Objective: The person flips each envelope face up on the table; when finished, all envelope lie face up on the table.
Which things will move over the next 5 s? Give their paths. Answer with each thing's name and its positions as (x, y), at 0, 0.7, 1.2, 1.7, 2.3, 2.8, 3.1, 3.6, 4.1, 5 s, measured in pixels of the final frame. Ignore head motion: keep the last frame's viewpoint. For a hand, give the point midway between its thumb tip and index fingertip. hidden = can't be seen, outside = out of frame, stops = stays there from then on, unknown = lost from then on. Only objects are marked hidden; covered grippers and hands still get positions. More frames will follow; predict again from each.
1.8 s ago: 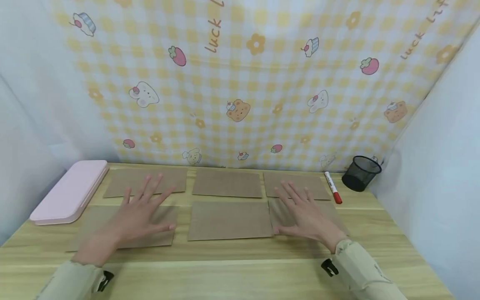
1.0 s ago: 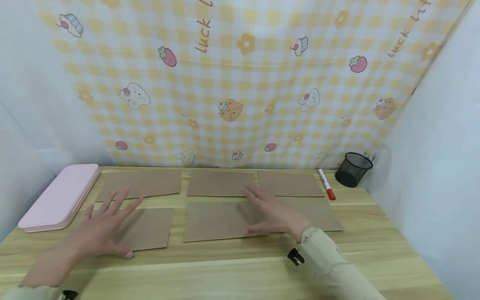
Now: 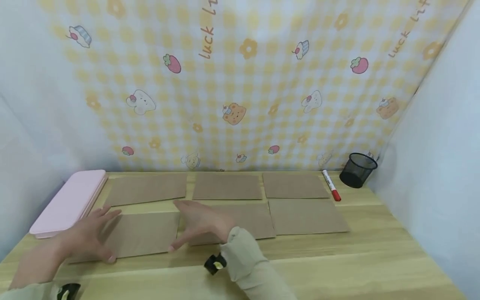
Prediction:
brown paper envelope: (126, 237) (125, 236) (126, 236) (128, 233) (129, 228) (128, 224) (129, 225) (128, 225) (128, 225) (131, 223)
left hand: (112, 235) (110, 238) (114, 235) (115, 236) (120, 231) (112, 228) (112, 228) (111, 227) (112, 229) (117, 224)
right hand: (166, 224) (152, 235) (151, 235) (156, 237) (158, 232) (169, 259) (163, 258) (168, 245) (173, 233) (171, 219)

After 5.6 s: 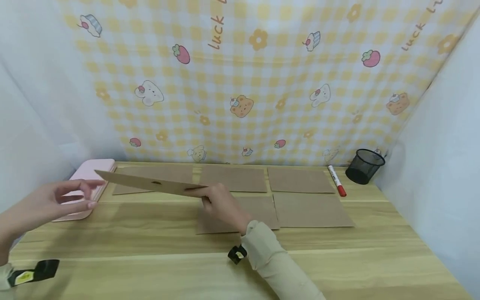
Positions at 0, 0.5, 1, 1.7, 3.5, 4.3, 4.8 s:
brown paper envelope: (153, 184) (157, 184) (156, 189) (152, 201) (145, 217) stops
brown paper envelope: (155, 173) (155, 173) (155, 173) (155, 173) (155, 173) (155, 173) (158, 163)
left hand: (89, 201) (110, 194) (107, 200) (105, 209) (99, 202) (136, 180) (138, 180)
right hand: (191, 195) (191, 196) (189, 194) (178, 210) (183, 193) (177, 179) (176, 182)

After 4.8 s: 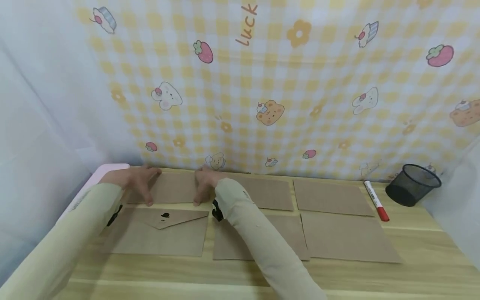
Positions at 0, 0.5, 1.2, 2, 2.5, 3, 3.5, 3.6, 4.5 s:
brown paper envelope: (173, 187) (174, 186) (193, 201) (194, 206) (200, 214) (203, 215) (207, 214) (208, 213) (226, 191)
left hand: (153, 189) (158, 189) (172, 200) (168, 205) (174, 211) (177, 215) (181, 209) (181, 205) (175, 192)
right hand: (192, 193) (197, 189) (222, 200) (239, 238) (252, 233) (246, 218) (245, 213) (245, 212) (257, 200)

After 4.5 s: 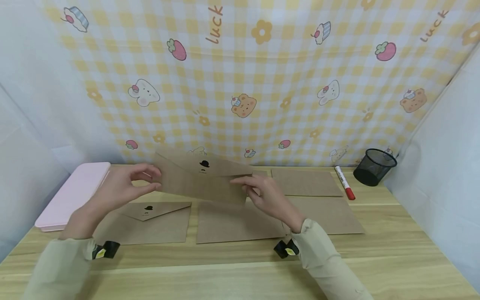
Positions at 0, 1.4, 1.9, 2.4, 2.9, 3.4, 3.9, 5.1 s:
brown paper envelope: (203, 178) (159, 184) (153, 182) (151, 183) stops
left hand: (155, 184) (119, 189) (112, 187) (112, 187) (115, 185) (172, 203) (217, 211) (219, 221)
right hand: (233, 186) (182, 187) (177, 185) (179, 188) (183, 193) (239, 189) (262, 219) (253, 222)

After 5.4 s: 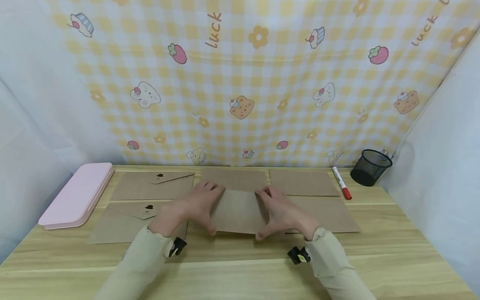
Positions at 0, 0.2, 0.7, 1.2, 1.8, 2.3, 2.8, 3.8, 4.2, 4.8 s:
brown paper envelope: (238, 212) (237, 210) (229, 193) (236, 202) (235, 201) (238, 202) (241, 186) (247, 193) (243, 199) (241, 215)
left hand: (217, 210) (215, 208) (202, 195) (207, 203) (207, 204) (211, 206) (192, 180) (208, 191) (208, 198) (210, 214)
right hand: (253, 215) (253, 213) (276, 231) (272, 229) (277, 219) (276, 210) (281, 204) (278, 207) (270, 212) (263, 222)

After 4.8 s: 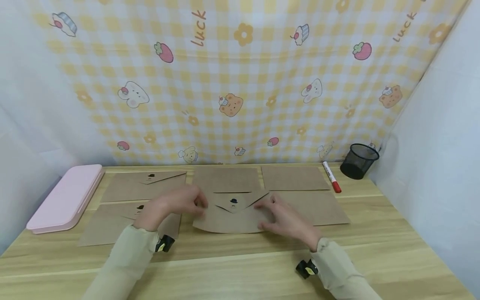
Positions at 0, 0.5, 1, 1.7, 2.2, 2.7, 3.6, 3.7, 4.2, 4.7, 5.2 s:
brown paper envelope: (226, 180) (226, 180) (226, 180) (226, 180) (226, 180) (226, 180) (226, 180) (227, 173) (227, 172) (230, 162) (235, 174)
left hand: (202, 212) (198, 221) (198, 216) (193, 212) (196, 210) unknown
right hand: (254, 218) (251, 216) (254, 211) (255, 212) (254, 215) (258, 198) (239, 179) (238, 178) (239, 178) (240, 171) (250, 187)

